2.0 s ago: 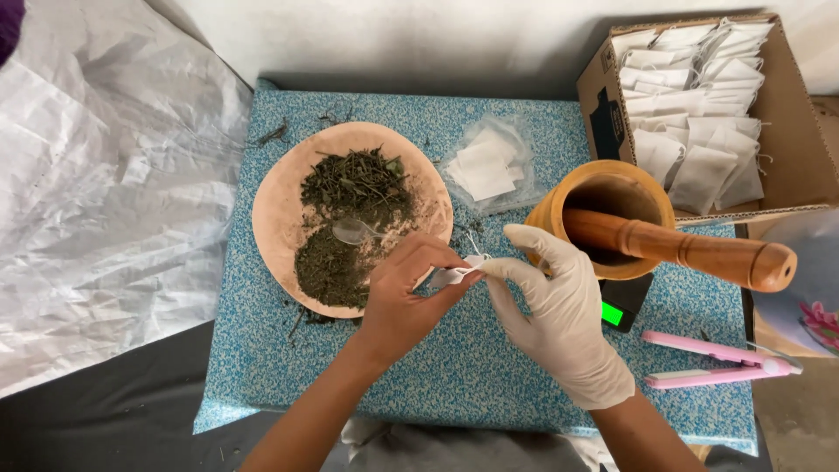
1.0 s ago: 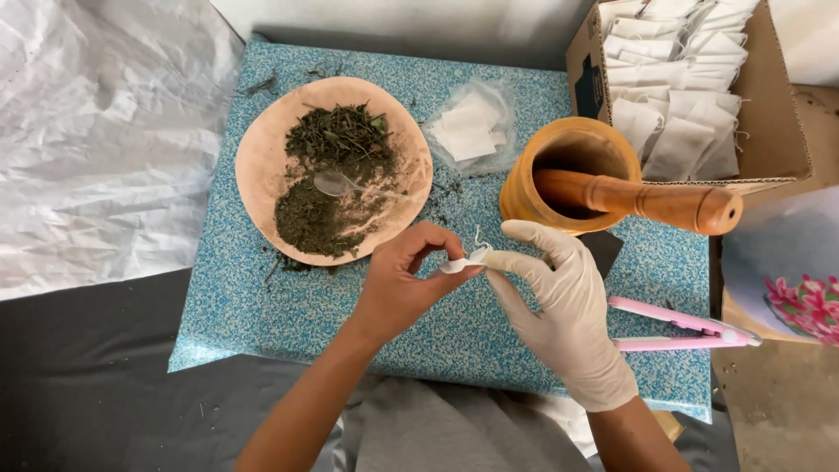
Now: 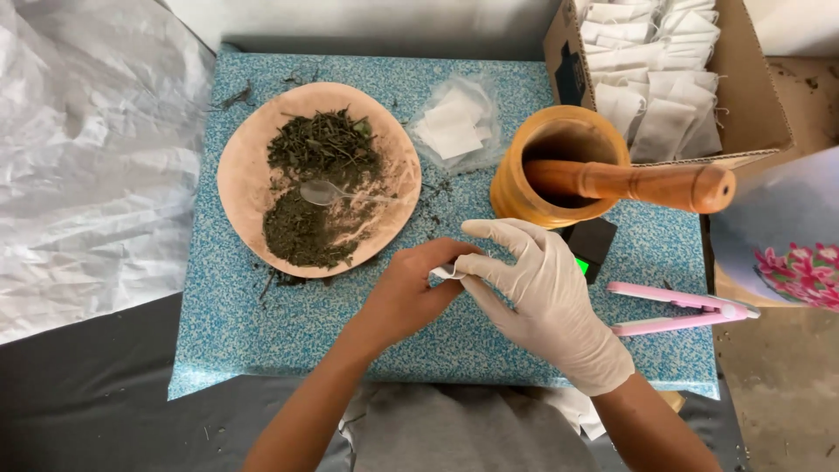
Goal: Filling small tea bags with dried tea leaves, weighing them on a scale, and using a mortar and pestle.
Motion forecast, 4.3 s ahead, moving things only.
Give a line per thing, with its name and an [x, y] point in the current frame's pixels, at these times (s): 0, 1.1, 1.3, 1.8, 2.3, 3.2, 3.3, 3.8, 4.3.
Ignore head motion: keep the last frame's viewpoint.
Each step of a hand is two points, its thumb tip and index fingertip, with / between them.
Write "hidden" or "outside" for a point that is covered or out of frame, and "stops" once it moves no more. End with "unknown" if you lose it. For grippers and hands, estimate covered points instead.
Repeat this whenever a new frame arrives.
small white tea bag: [446, 273] [409, 240] [411, 234] [430, 228] [433, 224] [253, 141] [245, 140] [225, 140] [271, 147]
clear plastic spoon: [333, 194] [333, 194] [333, 194] [333, 194] [333, 194] [327, 193] [331, 190] [321, 217] [344, 193]
left hand: [467, 272]/[486, 251] [438, 255]/[448, 238] [452, 247]/[454, 231] [460, 248]/[464, 226] [452, 229]/[453, 205] [286, 123]/[264, 134] [274, 120]/[258, 134] [251, 121]/[235, 134] [293, 133]/[277, 136]
right hand: [467, 265]/[465, 274] [423, 232]/[422, 231] [439, 221]/[417, 222] [442, 241]/[431, 219] [442, 255]/[435, 217] [345, 195]/[345, 185] [350, 196]/[351, 187] [327, 217]/[328, 217] [364, 195]/[364, 183]

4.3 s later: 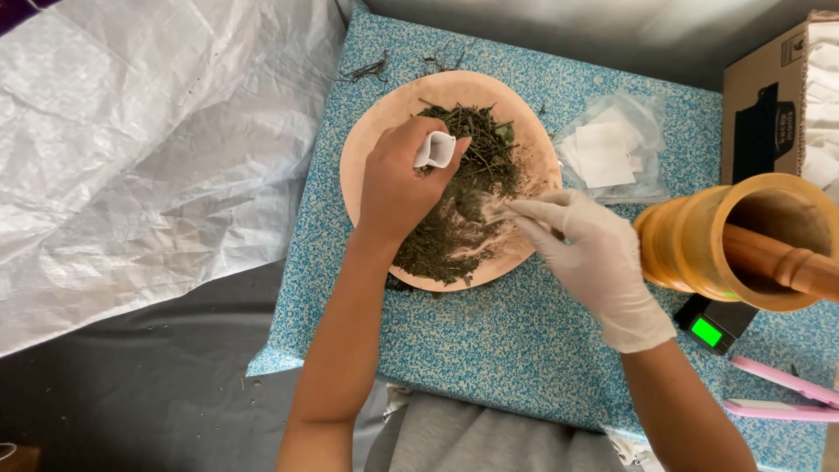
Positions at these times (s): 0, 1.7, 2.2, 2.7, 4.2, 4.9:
small white tea bag: [437, 151] [489, 191] [468, 183] [446, 166] [761, 288] [763, 283]
clear plastic spoon: [485, 207] hidden hidden hidden [445, 191] [445, 191]
left hand: [465, 140]/[447, 140] [509, 195]/[507, 177] [509, 187]/[495, 174] [465, 133]/[481, 103] [655, 340]/[670, 334] [660, 357]/[679, 350]
right hand: [515, 218]/[515, 204] [531, 175]/[528, 170] [629, 164]/[659, 210] [543, 219]/[563, 162] [813, 334]/[836, 307] [781, 294]/[772, 286]

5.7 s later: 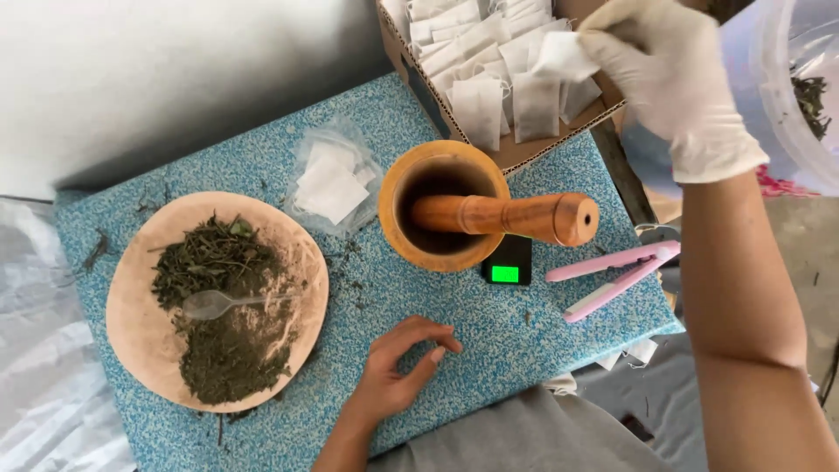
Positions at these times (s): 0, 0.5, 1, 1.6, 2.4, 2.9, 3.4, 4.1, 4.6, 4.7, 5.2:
small white tea bag: [564, 56] [460, 84] [434, 58] [457, 68] [457, 68] [457, 68] hidden hidden hidden hidden hidden
clear plastic spoon: [227, 303] [227, 303] [227, 303] [227, 303] [227, 303] [227, 303] [227, 303] [223, 305] [220, 307] [225, 301] [207, 319]
wooden mortar: [443, 206] [443, 206] [443, 206] [443, 206] [397, 290] [399, 295] [394, 303] [307, 345] stops
wooden pestle: [505, 216] [505, 216] [505, 216] [505, 216] [563, 255] [577, 235] [514, 235] [16, 418] [29, 359] [38, 368] [49, 384]
left hand: [444, 352]/[455, 332] [445, 354]/[457, 336] [446, 355]/[461, 342] [428, 319]/[400, 285] [440, 331]/[322, 290] [440, 333]/[328, 297] [417, 348]/[322, 302] [29, 442]/[27, 390] [60, 325]/outside [62, 334]/outside [83, 351]/[2, 369]
right hand: [585, 44]/[585, 34] [483, 119]/[466, 95] [452, 76]/[445, 61] [623, 226]/[638, 156] [612, 295]/[633, 245] [666, 229]/[642, 189] [548, 207]/[532, 183] [152, 443]/[93, 373] [262, 304]/[258, 302] [268, 309]/[267, 308] [253, 331]/[252, 334]

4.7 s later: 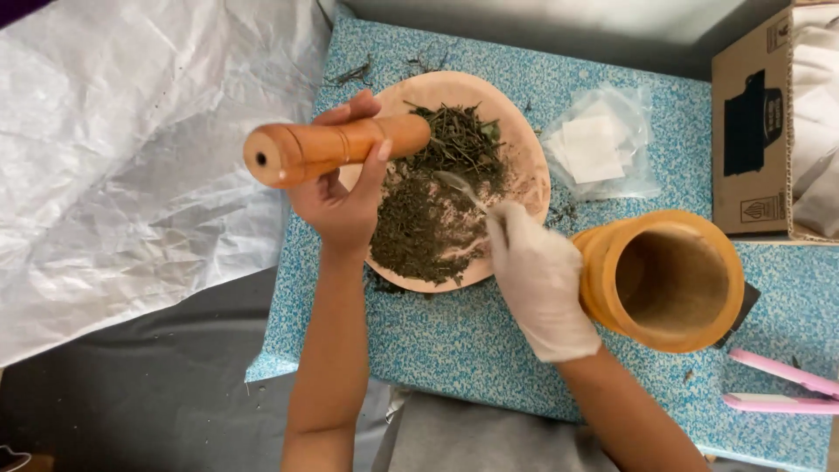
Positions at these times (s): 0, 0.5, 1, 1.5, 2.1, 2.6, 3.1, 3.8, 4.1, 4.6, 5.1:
clear plastic spoon: [463, 189] [462, 196] [417, 209] [429, 209] [446, 181] [439, 178] stops
wooden pestle: [338, 144] [320, 163] [353, 163] [345, 161] [347, 156] [341, 154] [343, 152] [342, 147] [340, 146] [336, 133] [336, 147]
crushed dried tea leaves: [413, 236] [413, 236] [413, 236] [413, 236] [413, 236] [383, 244] [391, 246] [411, 241] [416, 241] [433, 221] [548, 220]
left hand: [395, 129]/[351, 103] [377, 154]/[329, 126] [383, 150]/[353, 125] [382, 150]/[355, 133] [382, 149]/[350, 135] [374, 145]/[343, 135] [375, 147]/[344, 138] [377, 146]/[345, 138] [376, 145]/[345, 136] [370, 140]/[345, 125] [381, 151]/[358, 138]
right hand: [489, 220]/[491, 218] [475, 231]/[474, 233] [451, 226]/[458, 236] [465, 223]/[467, 222] [468, 200]/[478, 180] [373, 254]/[357, 232] [382, 270]/[366, 238] [435, 263]/[398, 229] [432, 253]/[398, 236] [426, 225]/[413, 202] [570, 220]/[548, 181]

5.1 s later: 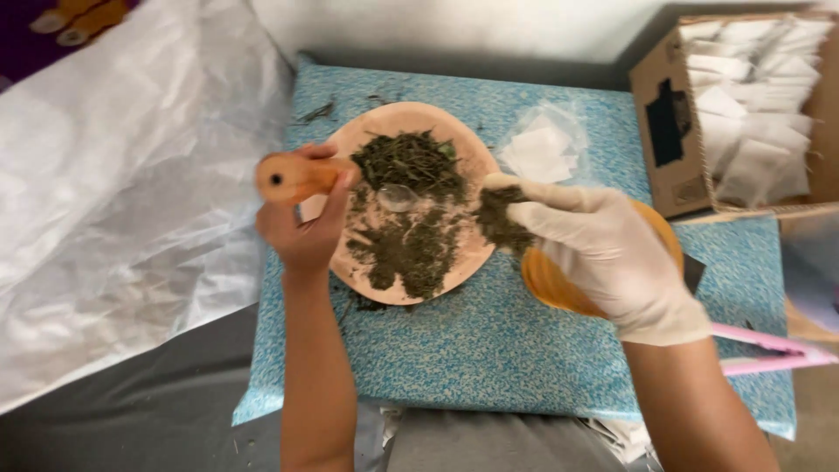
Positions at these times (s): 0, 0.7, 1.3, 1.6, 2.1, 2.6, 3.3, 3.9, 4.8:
wooden pestle: [307, 177] [312, 182] [309, 181] [304, 179] [304, 179] [294, 179] stops
crushed dried tea leaves: [502, 218] [618, 254] hidden hidden hidden hidden hidden hidden hidden
left hand: [348, 175]/[326, 165] [350, 167]/[323, 151] [350, 178]/[324, 168] [346, 176]/[316, 165] [347, 174]/[313, 162] [337, 175]/[311, 169] stops
right hand: [519, 214]/[498, 184] [652, 265]/[634, 233] [422, 292]/[421, 243] [420, 262]/[412, 234] [437, 279]/[430, 263] [408, 302]/[400, 290] [369, 267]/[344, 240] [393, 283]/[409, 218] [401, 284]/[372, 261]

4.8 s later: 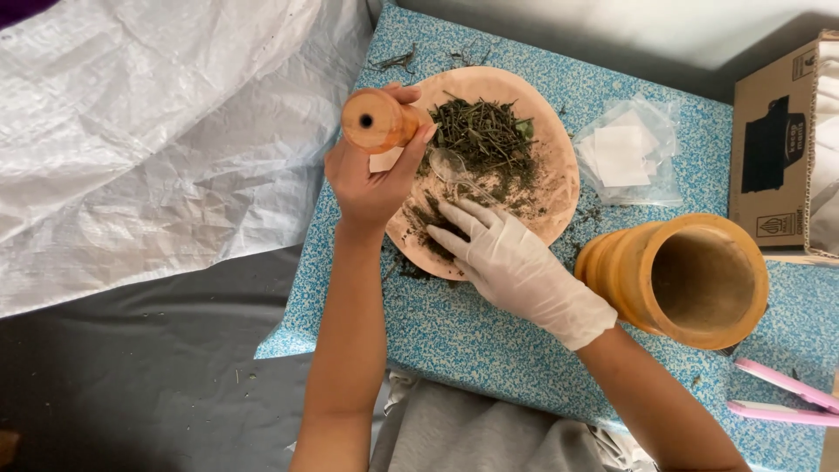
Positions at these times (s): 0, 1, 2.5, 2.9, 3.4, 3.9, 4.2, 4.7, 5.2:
left hand: [427, 124]/[406, 110] [421, 121]/[396, 96] [431, 123]/[416, 107] [433, 129]/[417, 119] [431, 128]/[405, 110] stops
right hand: [453, 255]/[428, 225] [463, 253]/[436, 232] [735, 284]/[739, 264] [503, 269]/[502, 235] [490, 225]/[486, 198] [447, 258]/[435, 231] [452, 260]/[413, 236] [462, 262]/[458, 210] [485, 250]/[456, 223]

